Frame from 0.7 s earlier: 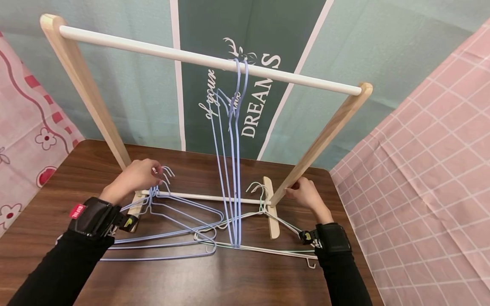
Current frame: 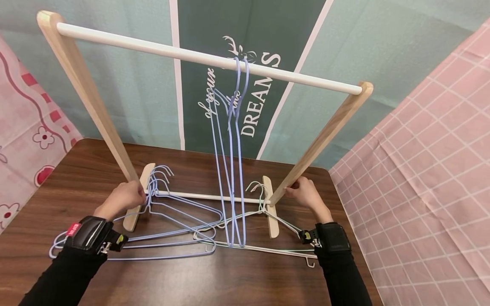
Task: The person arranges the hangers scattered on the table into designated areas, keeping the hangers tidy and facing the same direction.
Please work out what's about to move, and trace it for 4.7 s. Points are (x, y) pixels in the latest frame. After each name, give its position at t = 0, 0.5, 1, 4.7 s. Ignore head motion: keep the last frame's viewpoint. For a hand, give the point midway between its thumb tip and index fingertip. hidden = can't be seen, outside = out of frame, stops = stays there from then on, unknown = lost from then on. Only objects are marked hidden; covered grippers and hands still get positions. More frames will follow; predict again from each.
light blue wire hanger: (139, 236) (139, 236) (139, 236) (146, 247)
left hand: (143, 204) (140, 210) (142, 215) (146, 230)

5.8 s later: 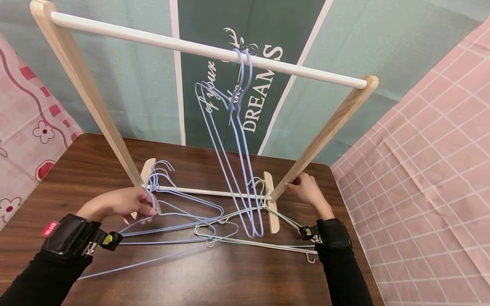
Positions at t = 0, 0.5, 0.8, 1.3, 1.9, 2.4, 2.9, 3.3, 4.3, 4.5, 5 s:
light blue wire hanger: (155, 239) (155, 223) (152, 217) (147, 212) (142, 209) (146, 208) (146, 198) (147, 179) (157, 162) (161, 154) (174, 147)
left hand: (157, 219) (154, 202) (153, 194) (149, 188) (152, 184) (152, 185) (148, 181) (148, 168) (160, 148) (167, 143) (180, 134)

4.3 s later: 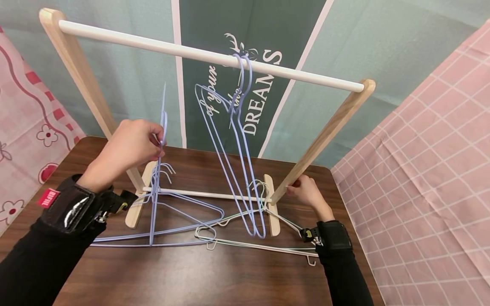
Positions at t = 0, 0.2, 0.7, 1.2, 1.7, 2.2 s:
light blue wire hanger: (158, 164) (163, 157) (175, 149) (189, 142) (206, 134) hidden
left hand: (162, 150) (168, 146) (181, 137) (198, 127) (214, 116) unknown

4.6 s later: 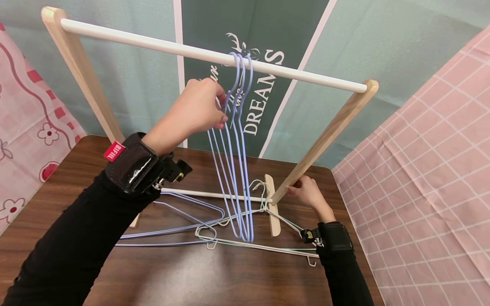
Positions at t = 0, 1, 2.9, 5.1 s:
left hand: (229, 111) (198, 132) unknown

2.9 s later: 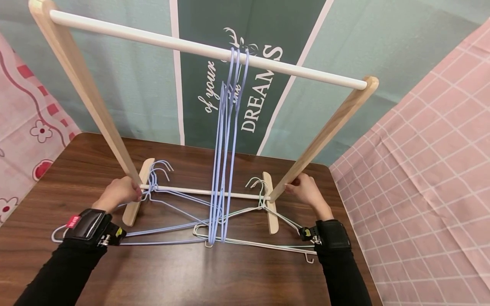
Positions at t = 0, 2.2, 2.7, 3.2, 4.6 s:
light blue wire hanger: (142, 223) (140, 226) (143, 225) (146, 225) (150, 206)

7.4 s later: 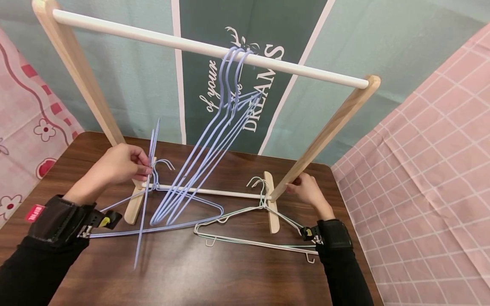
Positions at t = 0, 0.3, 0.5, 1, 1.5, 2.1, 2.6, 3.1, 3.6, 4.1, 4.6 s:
light blue wire hanger: (148, 184) (152, 180) (155, 176) (165, 173) (168, 173) (170, 168) (173, 161) (176, 156) (176, 151) (182, 138) (189, 126)
left hand: (150, 170) (155, 164) (160, 161) (171, 155) (176, 154) (177, 148) (180, 141) (185, 136) (187, 131) (193, 118) (201, 108)

